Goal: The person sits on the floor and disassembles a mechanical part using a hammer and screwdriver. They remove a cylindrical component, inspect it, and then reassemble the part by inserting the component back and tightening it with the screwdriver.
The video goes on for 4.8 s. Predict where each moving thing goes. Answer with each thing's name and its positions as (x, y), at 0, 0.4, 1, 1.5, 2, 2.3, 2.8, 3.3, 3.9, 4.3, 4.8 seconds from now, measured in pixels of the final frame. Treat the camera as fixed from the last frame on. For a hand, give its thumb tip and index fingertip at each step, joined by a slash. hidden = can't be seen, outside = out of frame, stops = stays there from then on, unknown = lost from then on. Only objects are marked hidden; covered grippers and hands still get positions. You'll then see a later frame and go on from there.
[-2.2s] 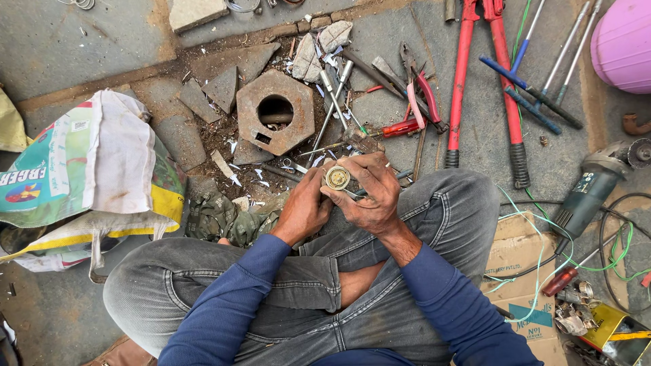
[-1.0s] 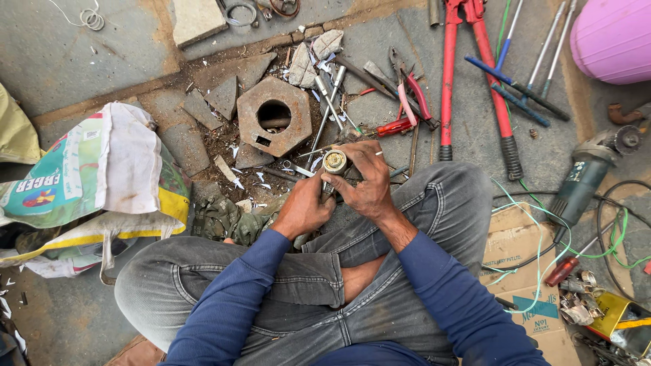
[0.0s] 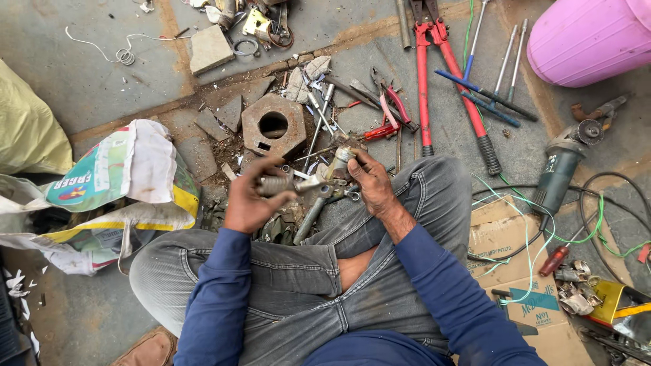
metal valve assembly with brass end: (310, 183) (301, 173) (300, 182) (294, 154) (239, 148) (239, 146) (234, 147) (233, 143) (227, 148) (231, 133) (234, 139)
hammer with grey steel pipe handle: (318, 203) (318, 203) (318, 203) (327, 183) (323, 183) (327, 177) (324, 180) (319, 180) (336, 156) (291, 124) (281, 131)
left hand: (295, 195)/(284, 160) (270, 173)/(262, 156) (281, 189)/(258, 152) (289, 170)/(279, 166) (235, 155)/(251, 166) (241, 154)/(253, 163) (238, 152)/(249, 161) (240, 143)/(238, 160) (231, 141)/(236, 150) (232, 142)/(232, 151) (234, 143)/(231, 148)
right hand: (352, 161)/(340, 153) (349, 166)/(338, 155) (347, 159)/(329, 154) (351, 150)/(328, 164) (346, 149)/(334, 156) (398, 149)/(385, 145) (301, 180)/(310, 187) (296, 177)/(303, 188) (309, 164)/(312, 163) (291, 138)/(293, 151) (268, 126)/(288, 137)

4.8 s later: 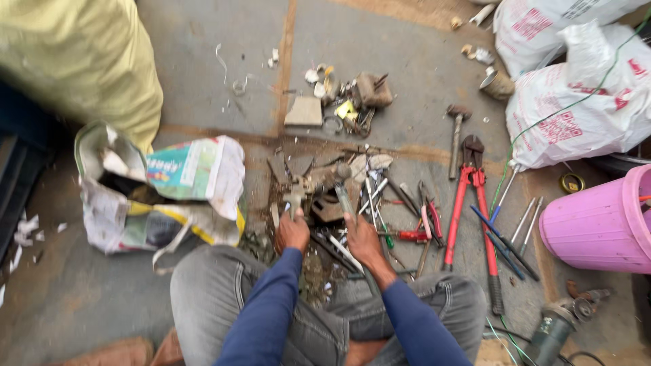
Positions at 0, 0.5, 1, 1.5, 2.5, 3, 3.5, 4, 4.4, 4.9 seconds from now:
metal valve assembly with brass end: (297, 195) (292, 192) (292, 190) (287, 196) (292, 194) (288, 195) (293, 193) (332, 197) (347, 203) (351, 197)
threaded metal ring nut: hidden hidden hidden hidden hidden hidden hidden (359, 196) (390, 211) (426, 233)
hammer with grey steel pipe handle: (347, 208) (510, 114) (380, 158) (339, 206) (373, 208) (331, 216) (356, 264) (358, 252) stops
left hand: (298, 199)/(289, 200) (292, 207)/(284, 211) (292, 197)/(280, 200) (290, 203)/(282, 207) (292, 207)/(286, 214) (291, 203)/(283, 210) (290, 204)/(279, 212) (318, 213)/(318, 231) (331, 220)/(332, 222) (335, 217)/(334, 232)
right hand: (338, 200)/(345, 213) (477, 169)/(442, 163) (384, 178)/(374, 194) (333, 203)/(338, 220) (375, 211)/(367, 230) (330, 221)/(327, 239) (334, 256)/(336, 268) (362, 216)/(383, 184) (385, 219)/(393, 198) (433, 246)/(431, 218)

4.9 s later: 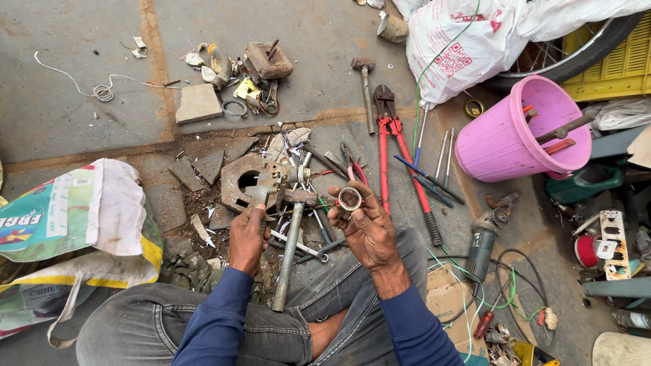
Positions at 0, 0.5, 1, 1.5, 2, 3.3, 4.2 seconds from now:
metal valve assembly with brass end: (272, 181) (270, 181) (270, 181) (269, 181) (269, 183) (217, 179) (225, 178)
threaded metal ring nut: (349, 199) (355, 199) (359, 199) (357, 202) (351, 208) (283, 182) (307, 199)
left hand: (261, 207)/(265, 222) (260, 207)/(265, 220) (262, 207)/(265, 220) (261, 208)/(266, 223) (261, 210)/(265, 223) (219, 202)/(230, 206) (225, 196)/(235, 200)
right hand: (358, 211)/(351, 183) (366, 212)/(353, 185) (377, 209)/(352, 190) (369, 215)/(355, 190) (355, 224)/(353, 196) (267, 183)/(277, 172) (298, 212)/(313, 189)

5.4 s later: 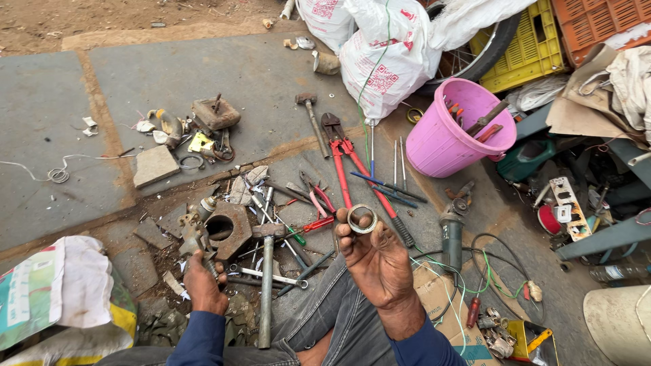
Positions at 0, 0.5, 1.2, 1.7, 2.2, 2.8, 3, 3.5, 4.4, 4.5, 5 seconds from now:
metal valve assembly with brass end: (194, 230) (195, 230) (194, 230) (194, 231) (194, 230) (196, 230) (197, 233) (205, 233) (241, 234) (244, 235) (236, 232)
threaded metal ring nut: (361, 219) (372, 216) (368, 218) (363, 223) (360, 226) (340, 227) (339, 202) (355, 197) (336, 205) stops
left hand: (197, 251)/(207, 249) (198, 251)/(207, 252) (198, 250)/(206, 252) (198, 252)/(206, 252) (197, 252)/(206, 248) (198, 254)/(207, 253) (198, 253)/(207, 254) (206, 255)/(214, 257) (226, 251)/(241, 270) (229, 252)/(244, 272) (222, 255)/(238, 272)
right hand: (382, 229)/(364, 223) (392, 227)/(377, 225) (384, 235)/(374, 222) (369, 242)/(371, 230) (361, 247)/(373, 217) (333, 246)/(355, 215) (328, 214)/(342, 186) (344, 202)/(354, 181) (361, 193)/(365, 191) (361, 193)/(365, 191) (354, 192)/(361, 185)

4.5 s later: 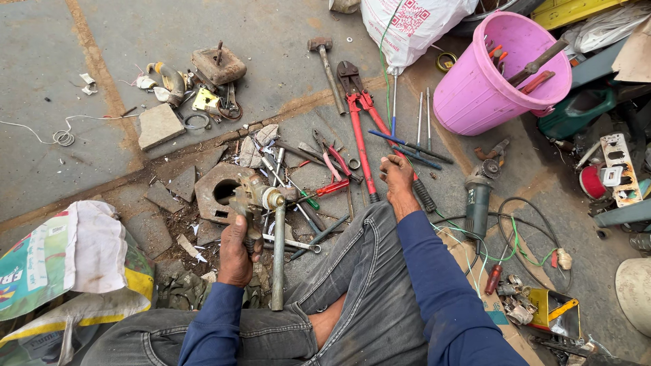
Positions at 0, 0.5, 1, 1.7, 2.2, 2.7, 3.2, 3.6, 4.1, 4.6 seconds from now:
left hand: (238, 216)/(254, 235) (230, 219)/(248, 235) (236, 223)/(251, 237) (241, 225)/(257, 241) (244, 226)/(257, 242) (247, 225)/(252, 237) (248, 225)/(250, 239) (247, 223)/(248, 238) (250, 224)/(249, 238) (235, 222)/(252, 241)
right hand: (380, 152)/(384, 149) (372, 151)/(380, 144) (273, 214)/(282, 191) (278, 218)/(288, 199) (277, 223)/(284, 193) (275, 223)/(281, 186) (286, 208)/(281, 181) (285, 203)/(286, 179) (305, 184)/(297, 179) (297, 200)/(293, 178)

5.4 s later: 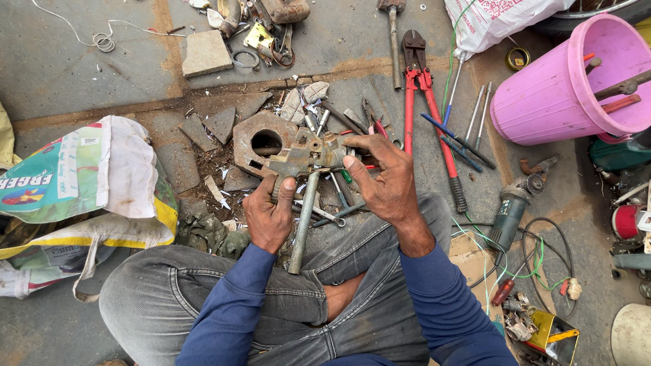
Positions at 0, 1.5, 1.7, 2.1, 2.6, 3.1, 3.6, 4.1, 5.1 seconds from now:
metal valve assembly with brass end: (308, 157) (313, 155) (315, 155) (317, 160) (311, 161) (327, 186) (326, 198) (329, 201) (334, 205)
left hand: (292, 179)/(283, 192) (302, 186)/(294, 194) (303, 187)/(295, 190) (304, 189)/(296, 189) (309, 193)/(304, 195) (334, 231)/(330, 205) (333, 260)/(332, 232) (336, 265)/(329, 231) (337, 264)/(332, 231)
right hand: (344, 159)/(348, 143) (346, 165)/(355, 138) (349, 164)/(355, 139) (347, 174)/(355, 145) (339, 184)/(355, 145) (320, 193)/(335, 151) (311, 200)/(330, 166) (313, 199)/(335, 169) (340, 176)/(339, 171)

